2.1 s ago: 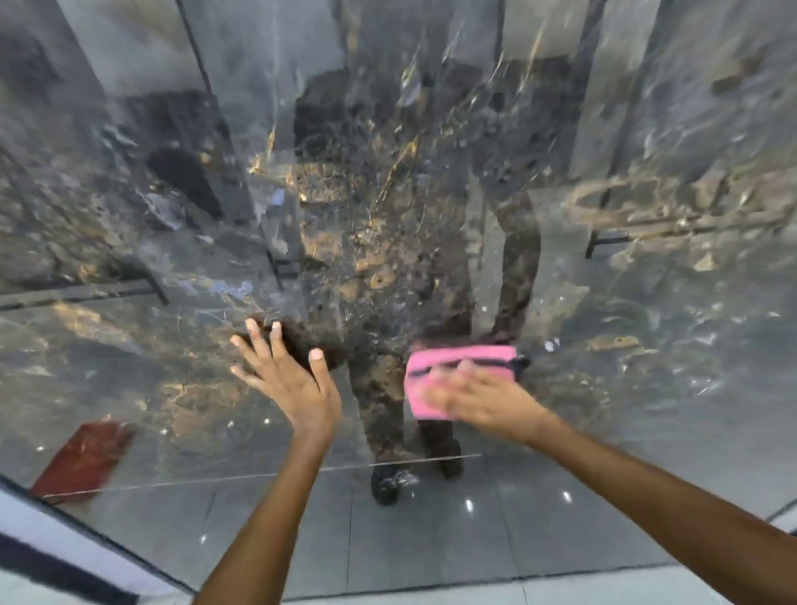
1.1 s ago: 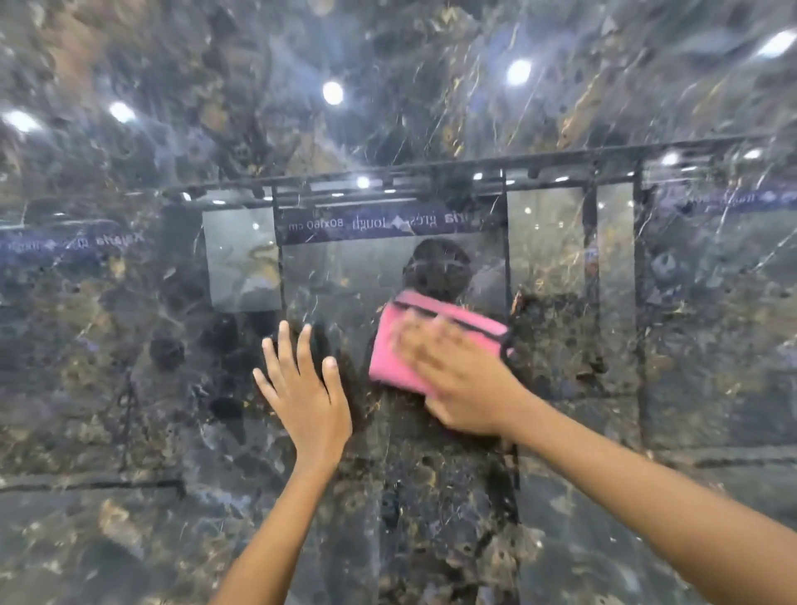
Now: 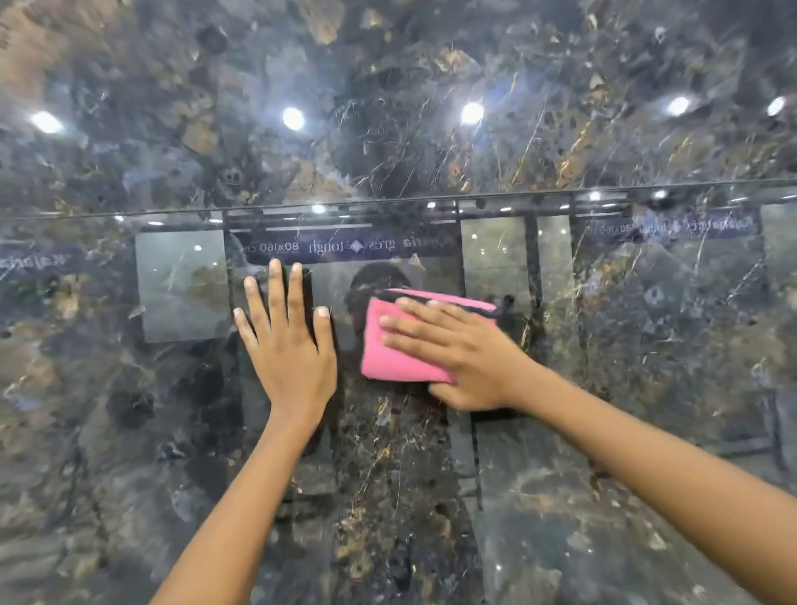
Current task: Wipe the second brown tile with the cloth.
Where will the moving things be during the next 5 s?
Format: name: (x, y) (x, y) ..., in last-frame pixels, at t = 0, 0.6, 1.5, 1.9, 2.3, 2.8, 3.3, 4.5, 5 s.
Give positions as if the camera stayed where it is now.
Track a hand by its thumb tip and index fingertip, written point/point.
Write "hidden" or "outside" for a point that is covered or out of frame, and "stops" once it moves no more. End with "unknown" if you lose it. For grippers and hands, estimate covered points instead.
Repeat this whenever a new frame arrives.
pink cloth with black trim: (423, 337) (503, 366) (523, 559) (612, 411) (634, 424) (603, 546) outside outside outside
left hand: (323, 306)/(298, 265) (366, 316)/(346, 273) (441, 514)/(421, 467) (443, 525)/(419, 482) (444, 538)/(416, 496) outside/(428, 558) outside/(392, 592) outside outside/(415, 595)
right hand: (447, 354)/(408, 306) (526, 362)/(481, 327) (537, 581)/(487, 559) (606, 440)/(589, 390) (634, 452)/(614, 406) (599, 557)/(583, 510) outside outside outside

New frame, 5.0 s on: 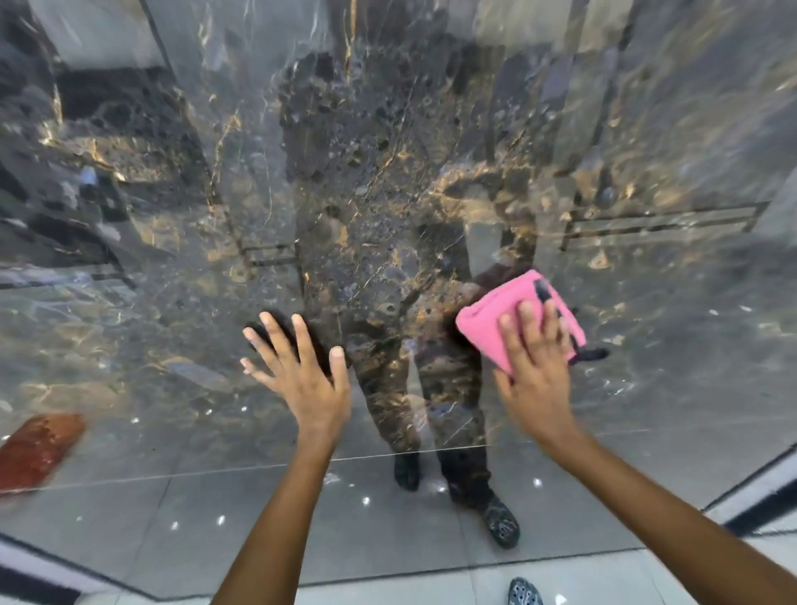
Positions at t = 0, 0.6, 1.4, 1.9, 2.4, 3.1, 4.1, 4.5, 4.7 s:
pink cloth with black trim: (519, 324) (536, 346) (570, 419) (537, 410) (710, 67) outside outside outside outside
left hand: (340, 339)/(311, 302) (406, 330)/(397, 292) (406, 336)/(398, 301) (406, 332)/(401, 296) (336, 163)/(308, 101) outside outside outside outside
right hand: (493, 364)/(479, 324) (511, 385)/(527, 342) (555, 403)/(580, 395) (529, 402)/(580, 409) (682, 108)/outside outside (597, 45)/outside unknown

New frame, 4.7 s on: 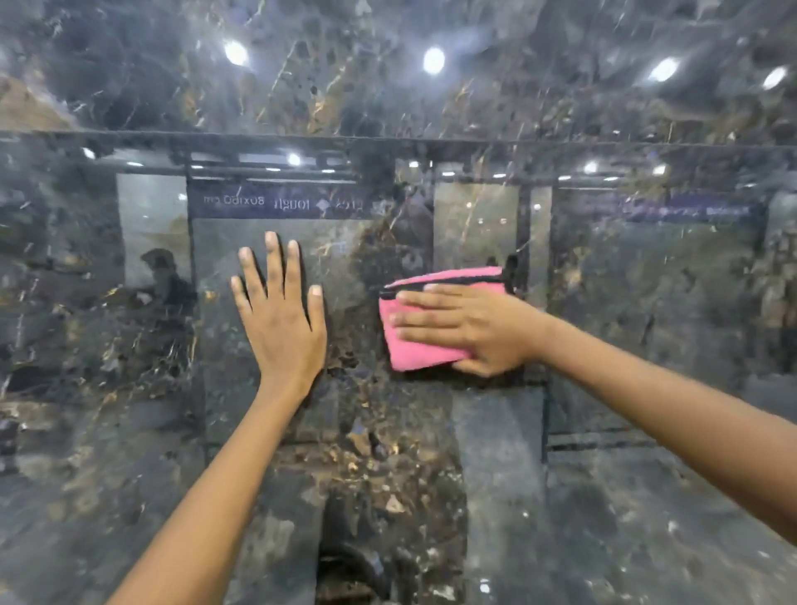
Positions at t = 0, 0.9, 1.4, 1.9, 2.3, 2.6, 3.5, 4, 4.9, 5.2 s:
pink cloth with black trim: (441, 318) (483, 452) (389, 460) (485, 442) (423, 402) outside outside outside (507, 506) outside
left hand: (310, 283)/(285, 244) (320, 427)/(300, 389) (308, 446)/(291, 407) (282, 502)/(259, 464) (279, 508)/(259, 468) (272, 582)/(257, 540) (272, 586)/(258, 546) (290, 582)/(262, 541) (343, 567)/(329, 527) (342, 569)/(329, 529)
right hand: (447, 343)/(401, 312) (467, 488)/(445, 452) (378, 484)/(348, 446) (458, 486)/(448, 442) (396, 429)/(393, 395) outside outside outside (488, 542)/(475, 509) outside

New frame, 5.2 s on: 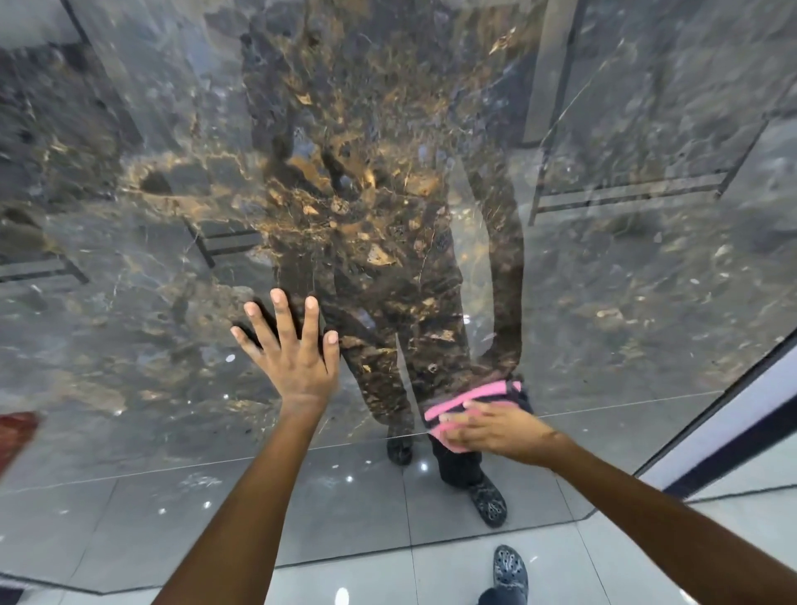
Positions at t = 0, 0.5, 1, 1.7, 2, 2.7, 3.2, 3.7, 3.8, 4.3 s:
pink cloth with black trim: (474, 414) (417, 425) (498, 371) outside outside hidden outside hidden outside (776, 19)
left hand: (327, 327)/(301, 291) (329, 330)/(304, 295) (329, 328)/(304, 294) outside outside unknown
right hand: (498, 416)/(437, 419) (430, 423)/(377, 428) (495, 378)/(455, 385) (624, 12)/outside outside unknown

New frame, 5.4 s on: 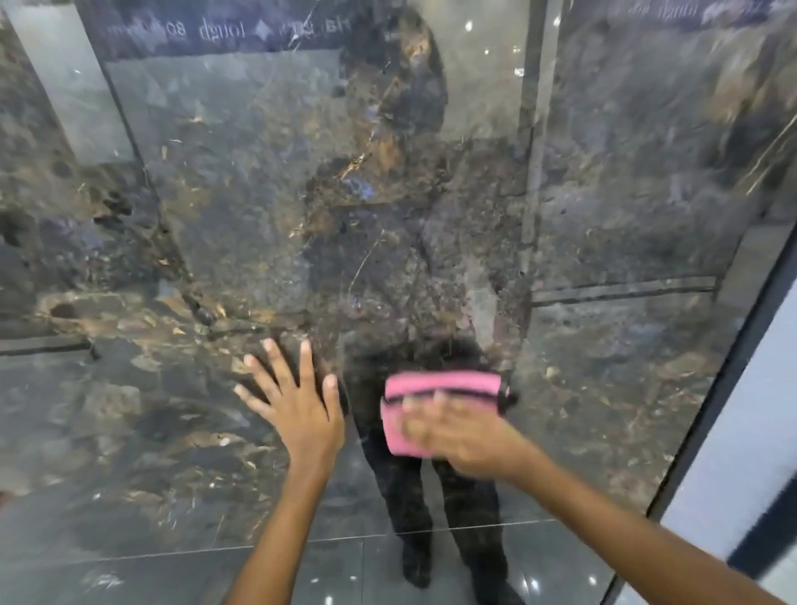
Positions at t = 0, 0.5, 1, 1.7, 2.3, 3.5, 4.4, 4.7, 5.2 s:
pink cloth with black trim: (440, 412) (399, 450) (491, 439) (521, 503) (545, 524) (732, 88) outside (532, 212) (747, 175)
left hand: (327, 368)/(301, 330) (313, 396)/(298, 359) (392, 408)/(377, 372) (436, 422)/(430, 390) (438, 423)/(433, 392) (419, 102)/(387, 25) outside outside (580, 66)/outside
right hand: (443, 423)/(398, 408) (418, 471)/(377, 467) (486, 451)/(453, 428) (533, 485)/(580, 492) (553, 511)/(597, 515) (635, 138)/(715, 39) outside (545, 218)/(489, 198) (700, 212)/(748, 119)

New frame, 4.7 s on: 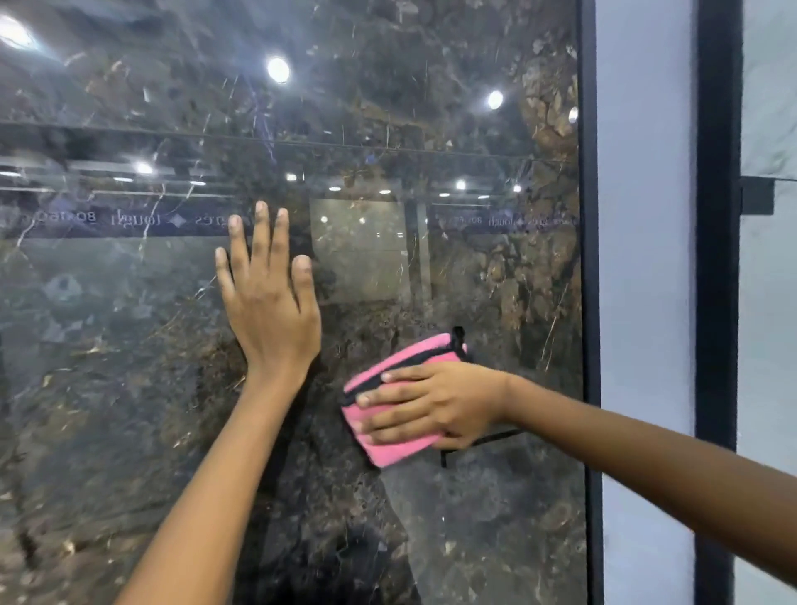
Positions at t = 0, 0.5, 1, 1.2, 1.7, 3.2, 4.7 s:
pink cloth with black trim: (401, 399) (537, 362) (561, 365) (574, 534) outside outside hidden
left hand: (302, 254)/(277, 210) (416, 300)/(396, 255) (427, 363)/(398, 324) (435, 433)/(410, 392) (435, 514)/(418, 470) outside unknown
right hand: (413, 401)/(365, 392) (521, 386)/(524, 329) (543, 409)/(551, 361) (548, 513)/(531, 485) outside outside unknown

